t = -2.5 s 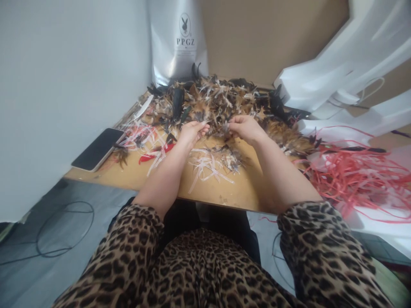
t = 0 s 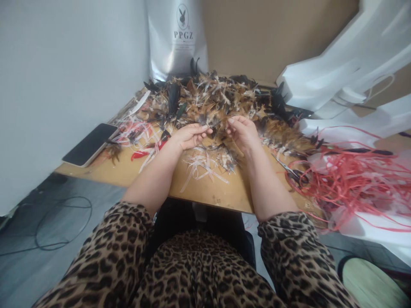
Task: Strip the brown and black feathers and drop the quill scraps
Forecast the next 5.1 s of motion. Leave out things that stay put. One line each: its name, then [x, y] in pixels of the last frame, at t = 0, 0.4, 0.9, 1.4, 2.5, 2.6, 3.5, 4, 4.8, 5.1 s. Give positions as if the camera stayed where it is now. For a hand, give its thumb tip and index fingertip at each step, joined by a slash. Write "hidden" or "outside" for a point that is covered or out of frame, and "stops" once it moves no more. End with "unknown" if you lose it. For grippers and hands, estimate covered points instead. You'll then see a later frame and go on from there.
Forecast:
bunch of brown and black feathers: [203, 119] [202, 118] [205, 119] [207, 120] [205, 116] [205, 116] [207, 121] [207, 119] [211, 121] [212, 121]
brown feather: [222, 124] [221, 121] [214, 123] [217, 123] hidden hidden hidden hidden hidden hidden
brown feather: hidden hidden hidden hidden hidden hidden [218, 136] [216, 125] hidden hidden
right hand: [228, 118]/[232, 124] [229, 117]/[232, 123] [218, 125]/[219, 123] [218, 124]/[224, 130] [212, 141]/[215, 141] [214, 153]/[216, 150] [222, 133]/[225, 133] [221, 124]/[224, 123] [217, 122]/[221, 125] [217, 122]/[221, 126]

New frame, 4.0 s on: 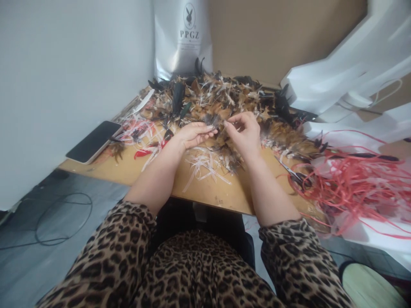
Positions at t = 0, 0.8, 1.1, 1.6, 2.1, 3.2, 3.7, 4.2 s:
bunch of brown and black feathers: [212, 119] [215, 121] [217, 121] [216, 121] [215, 119] [197, 109] [198, 109] [204, 112]
left hand: [212, 129]/[213, 129] [215, 130]/[216, 131] [217, 131]/[216, 133] [218, 131]/[217, 133] [219, 128]/[218, 130] [206, 115]/[206, 117] [205, 114]/[205, 116] [210, 120]/[209, 122]
right hand: [226, 124]/[229, 124] [222, 122]/[226, 125] [222, 122]/[225, 126] [218, 125]/[222, 129] [219, 125]/[220, 125] [233, 122]/[233, 123] [225, 136]/[222, 134] [229, 128]/[225, 127]

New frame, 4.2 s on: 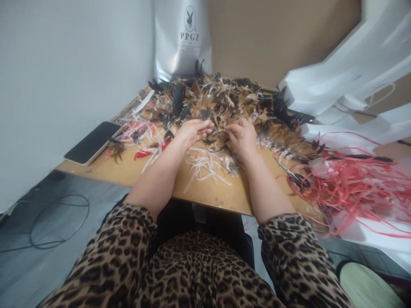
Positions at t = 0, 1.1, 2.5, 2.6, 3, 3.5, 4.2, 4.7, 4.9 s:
bunch of brown and black feathers: [205, 114] [212, 119] [203, 113] [202, 113] [203, 115] [210, 120] [213, 122] [215, 124] [216, 125]
left hand: [211, 122]/[210, 123] [217, 128]/[218, 130] [210, 120]/[210, 123] [211, 120]/[210, 123] [211, 123]/[210, 124] [215, 131]/[217, 131] [217, 133]/[218, 134] [218, 135]/[218, 138] [219, 136]/[218, 139]
right hand: [229, 130]/[225, 129] [224, 123]/[226, 128] [215, 136]/[218, 140] [216, 137]/[218, 139] [224, 130]/[225, 132] [220, 128]/[221, 131] [224, 127]/[226, 131] [219, 129]/[224, 134] [219, 130]/[223, 132]

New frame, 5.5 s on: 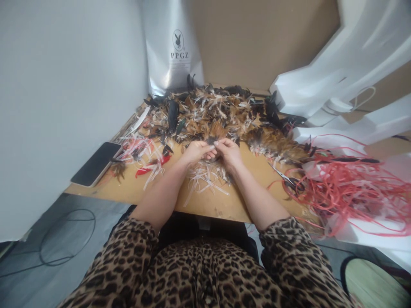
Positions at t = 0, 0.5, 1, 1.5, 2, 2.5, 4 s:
bunch of brown and black feathers: [213, 138] [193, 129] [200, 132] [205, 136] [204, 135] [205, 136] [197, 130]
left hand: [215, 147]/[214, 151] [200, 135]/[202, 136] [206, 140]/[208, 140] [210, 145]/[211, 146] [208, 145]/[211, 144] [210, 145]/[212, 145] [204, 137]/[205, 138]
right hand: [216, 141]/[218, 144] [223, 142]/[221, 140] [225, 135]/[226, 135] [228, 135]/[230, 135] [221, 141]/[220, 136] [218, 141]/[221, 144] [218, 140]/[219, 142]

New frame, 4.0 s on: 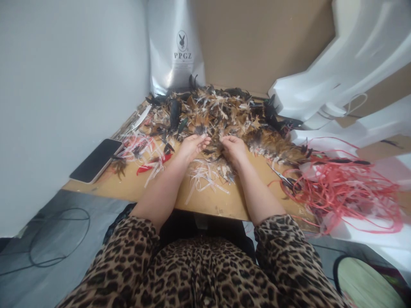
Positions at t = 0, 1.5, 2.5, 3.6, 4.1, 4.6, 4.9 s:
bunch of brown and black feathers: [200, 129] [213, 135] [218, 135] [192, 121] [193, 121] [202, 128] [205, 131]
left hand: [206, 136]/[207, 137] [216, 145]/[215, 148] [221, 148]/[220, 153] [200, 129]/[202, 131] [201, 129]/[202, 131] [209, 136]/[209, 137] [211, 140]/[211, 142]
right hand: [220, 139]/[221, 141] [216, 141]/[220, 143] [216, 146]/[218, 146] [222, 141]/[221, 141] [215, 133]/[215, 135] [222, 129]/[225, 131] [224, 130]/[227, 133]

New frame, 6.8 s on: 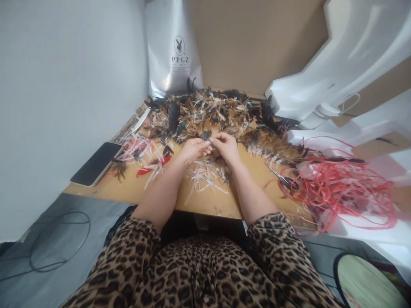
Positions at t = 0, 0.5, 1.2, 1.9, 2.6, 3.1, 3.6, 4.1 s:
bunch of brown and black feathers: [206, 133] [194, 126] [196, 127] [198, 131] [200, 132] stops
left hand: [212, 142]/[210, 147] [201, 133]/[202, 135] [203, 134]/[203, 137] [206, 137]/[204, 140] [207, 138]/[205, 141] stops
right hand: [210, 139]/[212, 141] [223, 138]/[222, 139] [218, 136]/[220, 138] [208, 140]/[210, 141] [209, 139]/[210, 141] [207, 142]/[208, 145] [208, 140]/[210, 143] [211, 139]/[210, 141]

